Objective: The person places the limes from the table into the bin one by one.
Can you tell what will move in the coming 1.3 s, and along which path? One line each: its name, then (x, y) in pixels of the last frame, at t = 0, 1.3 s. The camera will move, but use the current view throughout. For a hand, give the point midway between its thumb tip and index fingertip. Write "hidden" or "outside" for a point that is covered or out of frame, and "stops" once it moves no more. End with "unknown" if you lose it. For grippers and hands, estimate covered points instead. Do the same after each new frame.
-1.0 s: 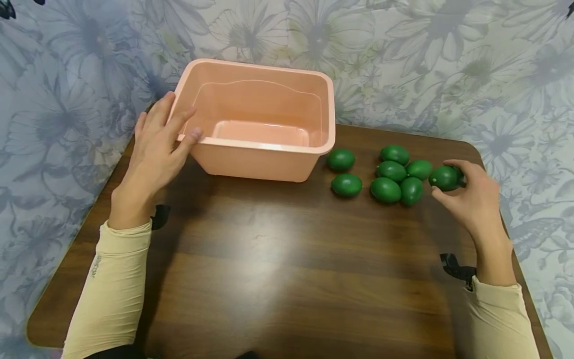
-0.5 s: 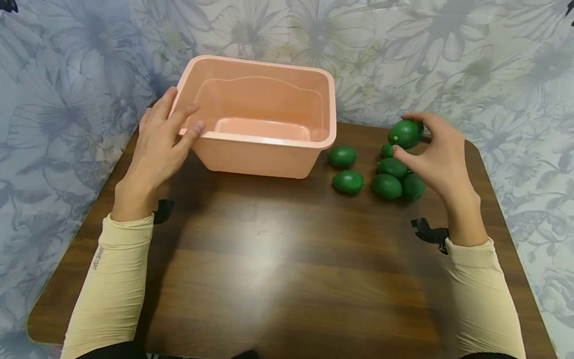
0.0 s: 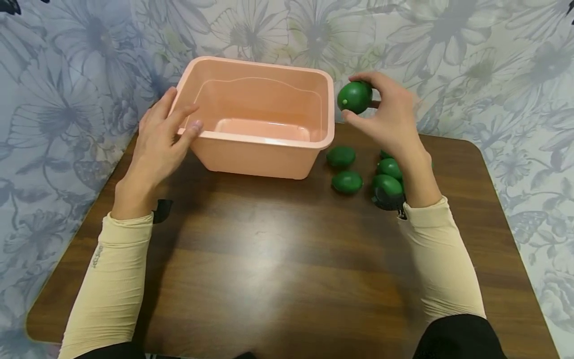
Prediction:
green lime: (354, 98) (289, 133)

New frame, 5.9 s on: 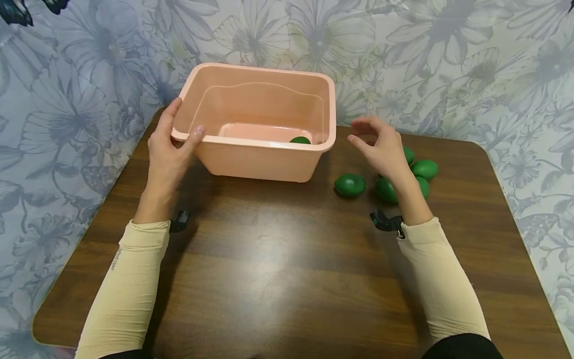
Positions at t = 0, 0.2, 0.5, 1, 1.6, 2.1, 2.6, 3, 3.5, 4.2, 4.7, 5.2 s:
green lime: (350, 185) (350, 185) (350, 185) (349, 185) (355, 169) (363, 139) (362, 115) (356, 95) (334, 90) (297, 129) stops
right hand: (343, 130) (342, 143) (339, 161) (339, 181) (344, 167) (353, 136) (353, 111) (345, 91) (323, 87) (317, 94) (343, 106) (380, 122)

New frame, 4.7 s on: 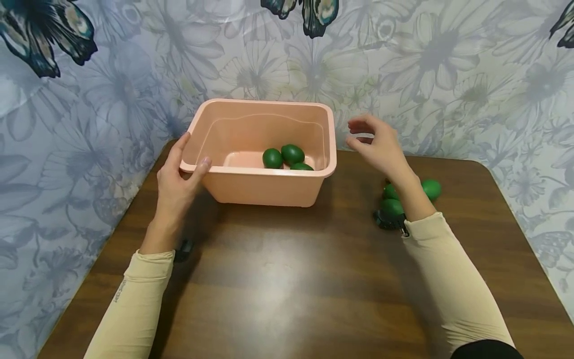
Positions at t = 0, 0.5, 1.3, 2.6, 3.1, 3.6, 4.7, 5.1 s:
green lime: (430, 189) (430, 189) (430, 189) (432, 194) (438, 180) (428, 161) (373, 120) (347, 117)
right hand: (340, 131) (378, 144) (421, 170) (421, 192) (427, 178) (419, 159) (365, 119) (340, 117)

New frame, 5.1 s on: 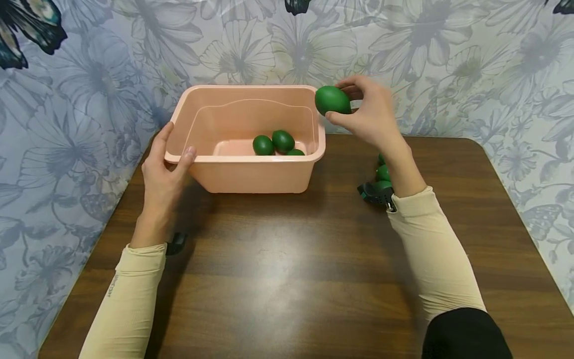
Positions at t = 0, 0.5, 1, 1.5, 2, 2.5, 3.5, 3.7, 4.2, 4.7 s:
green lime: (333, 102) (312, 106) (296, 140) stops
green lime: (391, 162) (391, 162) (391, 162) (391, 162) (391, 162) (391, 158) (398, 148) (397, 141) (386, 131) (363, 119)
right hand: (324, 101) (309, 105) (338, 118) (363, 131) (382, 139) (384, 150) (388, 145) (386, 138) (374, 128) (351, 116)

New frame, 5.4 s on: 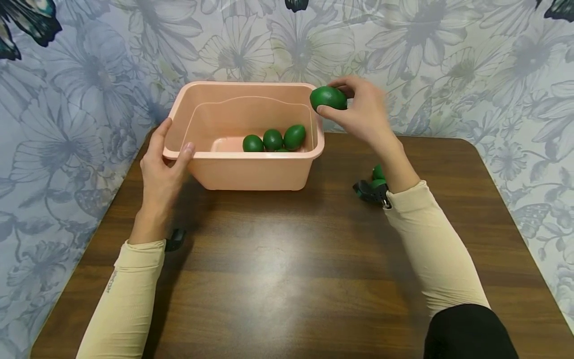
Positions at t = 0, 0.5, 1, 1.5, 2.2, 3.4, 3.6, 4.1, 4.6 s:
green lime: (328, 100) (313, 107) (284, 151) hidden hidden hidden hidden hidden hidden
green lime: (378, 173) (378, 173) (378, 173) (378, 173) (378, 173) (374, 168) (373, 166) (375, 162) (363, 143)
right hand: (316, 98) (305, 105) (322, 120) (344, 132) (370, 145) (373, 165) (371, 164) (374, 155) (365, 134)

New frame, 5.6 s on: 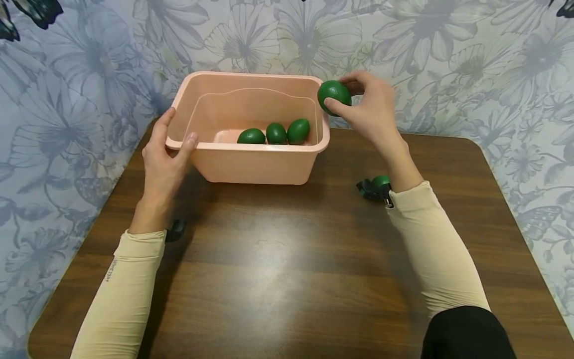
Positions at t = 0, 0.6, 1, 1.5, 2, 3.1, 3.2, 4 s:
green lime: (335, 97) (291, 134) stops
green lime: (414, 190) (414, 190) (414, 190) (414, 190) (414, 190) (426, 191) (427, 190) (422, 171)
right hand: (325, 92) (327, 93) (347, 117) (373, 138) (397, 154) (409, 181) (410, 184) (411, 167)

